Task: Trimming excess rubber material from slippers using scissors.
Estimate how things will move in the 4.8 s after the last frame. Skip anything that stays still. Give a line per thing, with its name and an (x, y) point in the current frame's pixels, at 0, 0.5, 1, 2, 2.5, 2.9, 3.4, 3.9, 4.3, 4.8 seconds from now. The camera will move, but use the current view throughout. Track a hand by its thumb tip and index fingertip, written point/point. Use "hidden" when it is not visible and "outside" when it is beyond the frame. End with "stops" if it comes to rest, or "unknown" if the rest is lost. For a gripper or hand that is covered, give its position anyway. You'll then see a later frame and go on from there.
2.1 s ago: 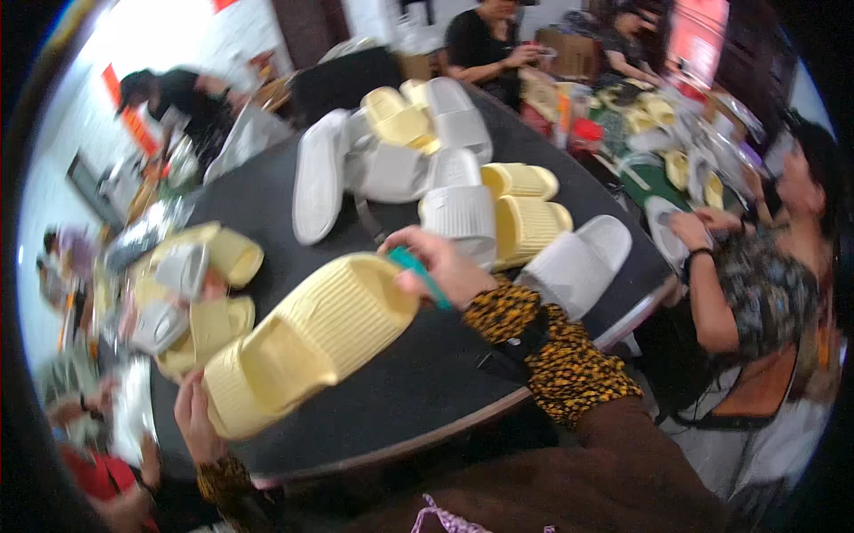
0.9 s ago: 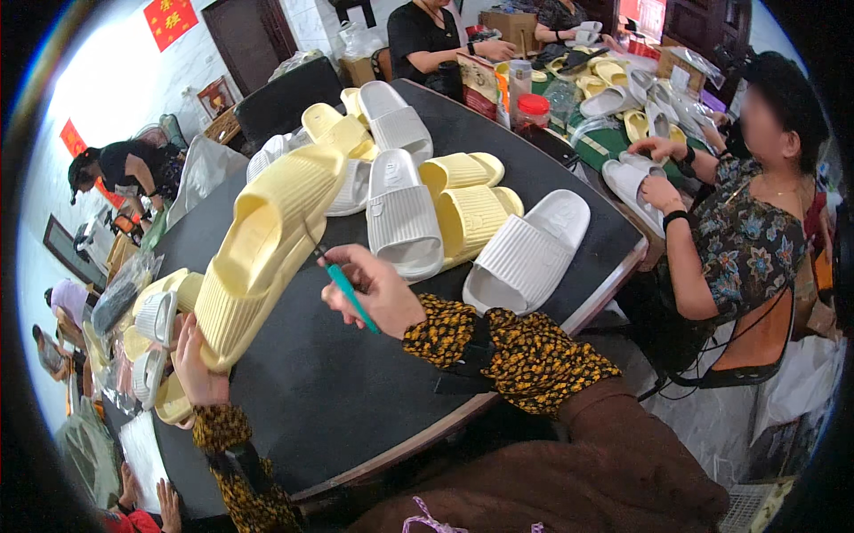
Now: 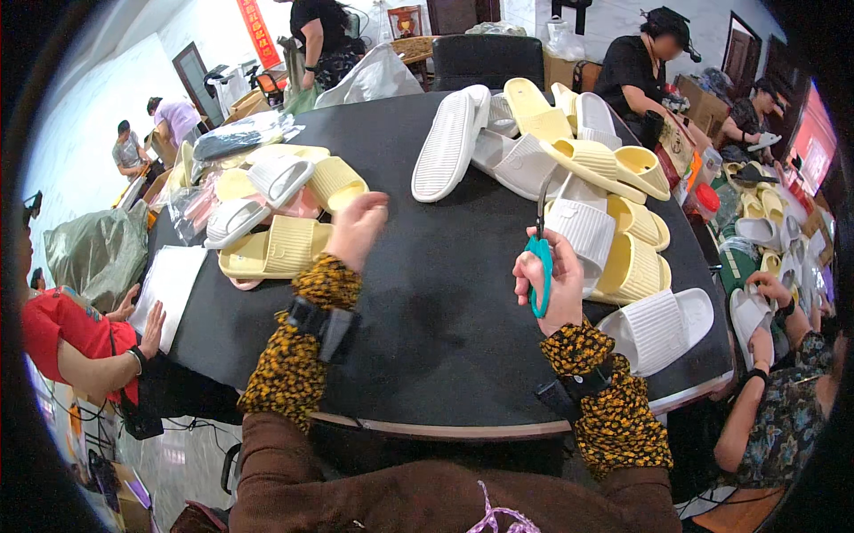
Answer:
teal-handled scissors: (538, 256) (523, 258) (537, 255) (524, 258) (530, 256) (524, 261) (495, 272) (494, 265) (505, 250) (527, 253)
pair of yellow slippers: (291, 233) (299, 238) (409, 260) (432, 269) (432, 269) (432, 269) (432, 269) (443, 272) (457, 276) (516, 213)
pair of white slippers: (262, 197) (262, 197) (262, 197) (266, 208) (314, 155) (453, 81) (519, 115) stops
left hand: (383, 210)/(384, 200) (289, 237)/(293, 228) (436, 264)/(444, 242) (255, 214)/(273, 224) (330, 163)/(357, 167) (502, 84)/(523, 101) (405, 181)/(408, 185) (402, 244)/(407, 241) (442, 261)/(452, 231) (470, 210)/(485, 191)
right hand: (525, 254)/(530, 233) (509, 260)/(513, 238) (523, 257)/(529, 234) (511, 261)/(517, 237) (516, 262)/(522, 236) (512, 258)/(513, 247) (484, 277)/(485, 264) (488, 267)/(487, 246) (495, 259)/(499, 225) (517, 258)/(519, 222)

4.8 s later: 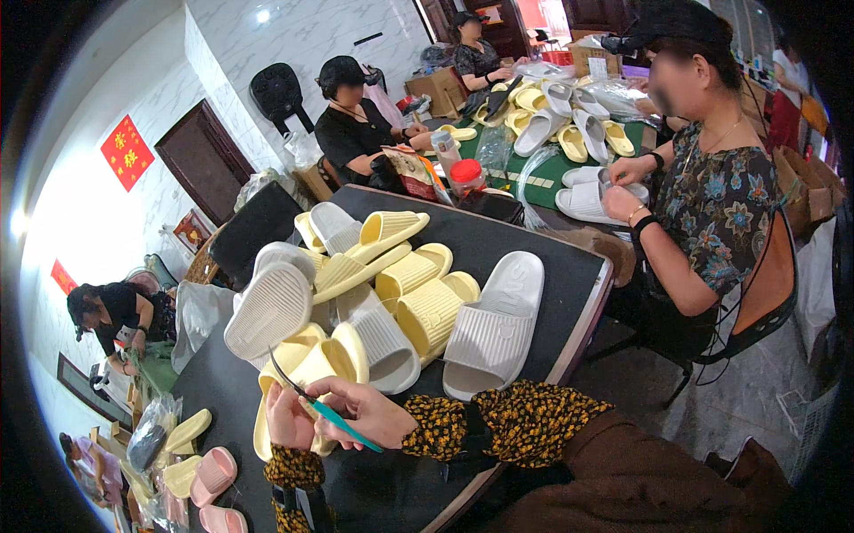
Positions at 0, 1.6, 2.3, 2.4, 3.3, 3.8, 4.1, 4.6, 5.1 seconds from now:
teal-handled scissors: (324, 410) (347, 403) (350, 410) (347, 410) (356, 453) (358, 454) (357, 452) (356, 447) (353, 438)
pair of yellow slippers: (314, 376) (329, 322) stops
pair of pink slippers: (218, 497) (215, 502) (248, 480) (275, 473) (304, 458) stops
left hand: (296, 395)/(293, 372) (221, 474)/(208, 473) (279, 434)/(269, 420) (278, 431)/(271, 413) (268, 446)/(264, 438) (267, 449)/(262, 441) (270, 450)/(265, 443) (272, 451)/(266, 445) (254, 455)/(247, 449)
right hand: (318, 422)/(303, 395) (339, 414)/(331, 395) (344, 424)/(336, 403) (341, 426)/(335, 406) (351, 460)/(348, 468) (354, 460)/(350, 468) (348, 455)/(353, 466) (348, 453)/(348, 460) (348, 445)/(348, 446)

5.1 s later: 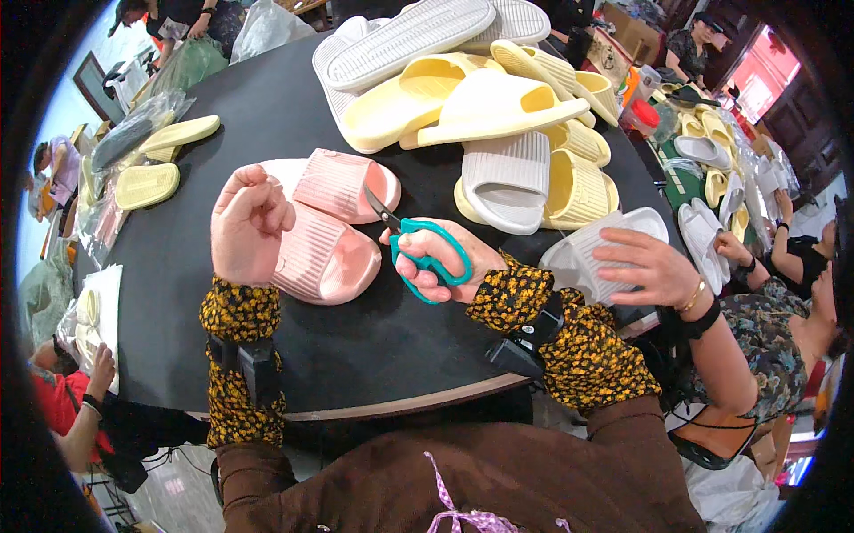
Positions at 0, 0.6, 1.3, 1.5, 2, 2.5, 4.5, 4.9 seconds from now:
teal-handled scissors: (414, 240) (418, 239) (412, 243) (407, 248) (393, 237) (395, 238) (391, 203) (391, 216)
pair of pink slippers: (324, 224) (324, 224) (324, 224) (324, 224) (312, 216) (304, 208) (305, 221) (301, 221)
clear plastic tie string: (307, 227) (148, 350) hidden hidden hidden hidden hidden hidden
left hand: (265, 186)/(262, 174) (137, 380)/(133, 370) (208, 448)/(194, 444) (146, 399)/(129, 392) (262, 217)/(264, 199) (261, 206)/(275, 190) (285, 221)/(286, 198) (278, 222)/(278, 195)
right hand: (404, 244)/(395, 244) (408, 234)/(394, 234) (401, 238)/(389, 235) (395, 239)/(381, 247) (378, 241)/(371, 240) (381, 243)/(370, 236) (377, 210)/(384, 184) (374, 220)/(381, 187)

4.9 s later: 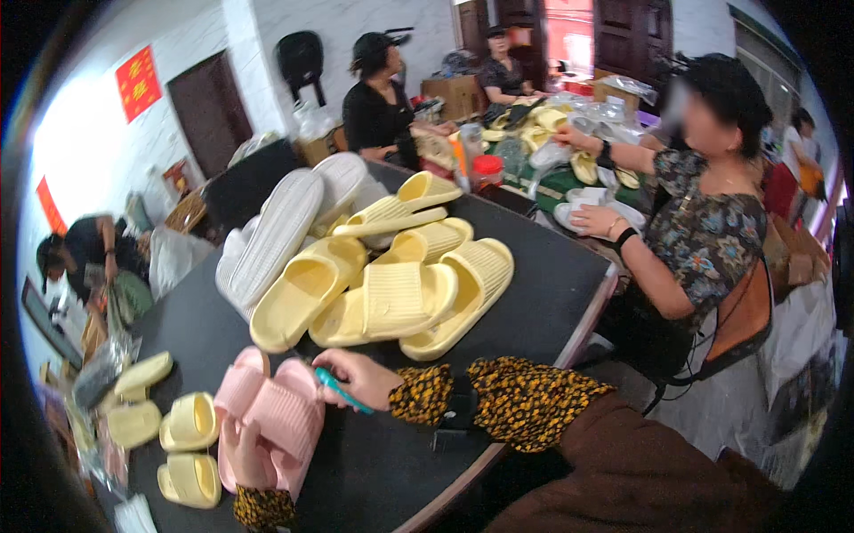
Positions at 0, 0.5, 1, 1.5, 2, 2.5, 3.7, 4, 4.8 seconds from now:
teal-handled scissors: (331, 384) (341, 392) (343, 395) (339, 400) (339, 403) (338, 402) (333, 400) (329, 390) (324, 390)
pair of pink slippers: (270, 416) (264, 415) (256, 411) (250, 407) (250, 402) (253, 400) (255, 396) stops
left hand: (253, 423)/(244, 402) (257, 419)/(248, 402) (250, 416)/(234, 395) (246, 423)/(225, 396) (246, 426)/(221, 395) (248, 428)/(223, 397) (256, 430)/(229, 398) (262, 434)/(238, 399) (264, 441)/(237, 399)
right hand: (319, 393)/(313, 366) (335, 411)/(328, 381) (340, 413)/(331, 381) (342, 412)/(331, 385) (341, 417)/(330, 391) (338, 414)/(327, 391) (334, 411)/(326, 386) (328, 405)/(317, 373) (326, 402)/(305, 372)

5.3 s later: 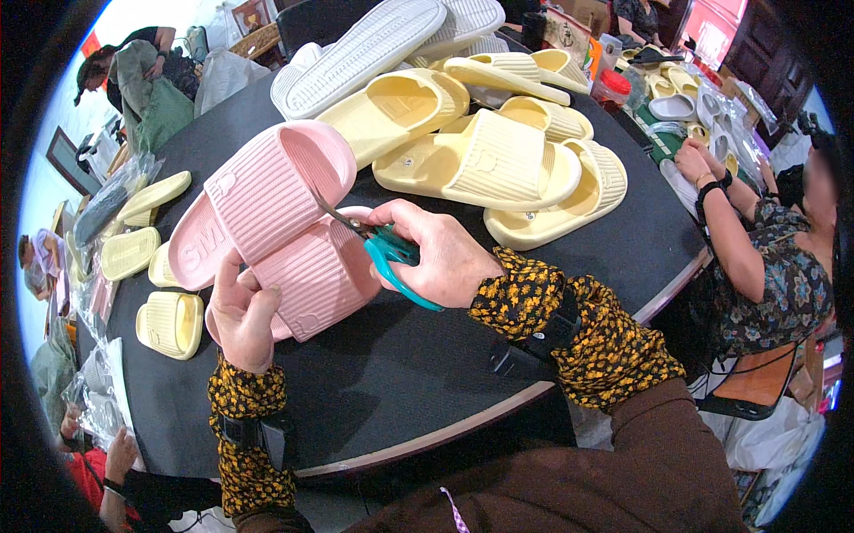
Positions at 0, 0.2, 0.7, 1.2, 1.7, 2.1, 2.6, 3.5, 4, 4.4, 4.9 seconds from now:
teal-handled scissors: (379, 245) (377, 247) (379, 243) (379, 243) (382, 242) (382, 236) (386, 231) (395, 222) (432, 189) (403, 184) (437, 154)
pair of pink slippers: (280, 232) (278, 234) (278, 231) (280, 229) (281, 229) (279, 228) (284, 229) (288, 225) (284, 229) (325, 242) (361, 274)
left hand: (270, 289)/(253, 234) (269, 291)/(252, 235) (268, 291)/(255, 239) (271, 293)/(258, 241) (272, 293)/(266, 246) (273, 293)/(264, 243) (278, 297)/(273, 250) (282, 297)/(284, 257) (276, 286)/(267, 238) (276, 302)/(271, 250) (262, 339)/(267, 300)
right hand: (377, 263)/(360, 219) (374, 265)/(362, 220) (377, 263)/(374, 217) (378, 263)/(375, 216) (377, 260)/(374, 210) (375, 255)/(372, 204) (379, 251)/(382, 194) (384, 240)/(385, 193) (410, 200)/(421, 157) (385, 203)/(405, 158) (423, 170)/(427, 133)

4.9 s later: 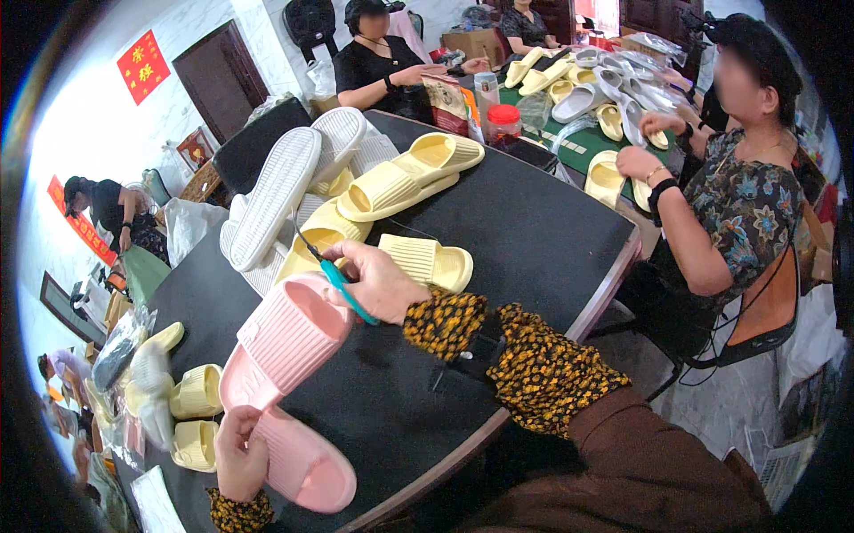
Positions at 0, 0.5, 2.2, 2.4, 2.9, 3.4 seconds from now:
teal-handled scissors: (332, 274) (364, 262) (315, 343) (318, 337) (323, 324) (329, 329)
pair of pink slippers: (287, 380) (321, 393) (251, 332) (275, 240) (353, 213) (355, 217)
left hand: (258, 437)/(255, 409) (320, 478)/(318, 464) (242, 427)/(222, 389) (253, 333)/(229, 286) (309, 297)/(295, 268) (238, 324)/(223, 290)
right hand: (323, 292)/(322, 260) (365, 283)/(350, 259) (314, 363)/(289, 339) (319, 363)/(291, 341) (317, 343)/(295, 328) (323, 347)/(311, 338)

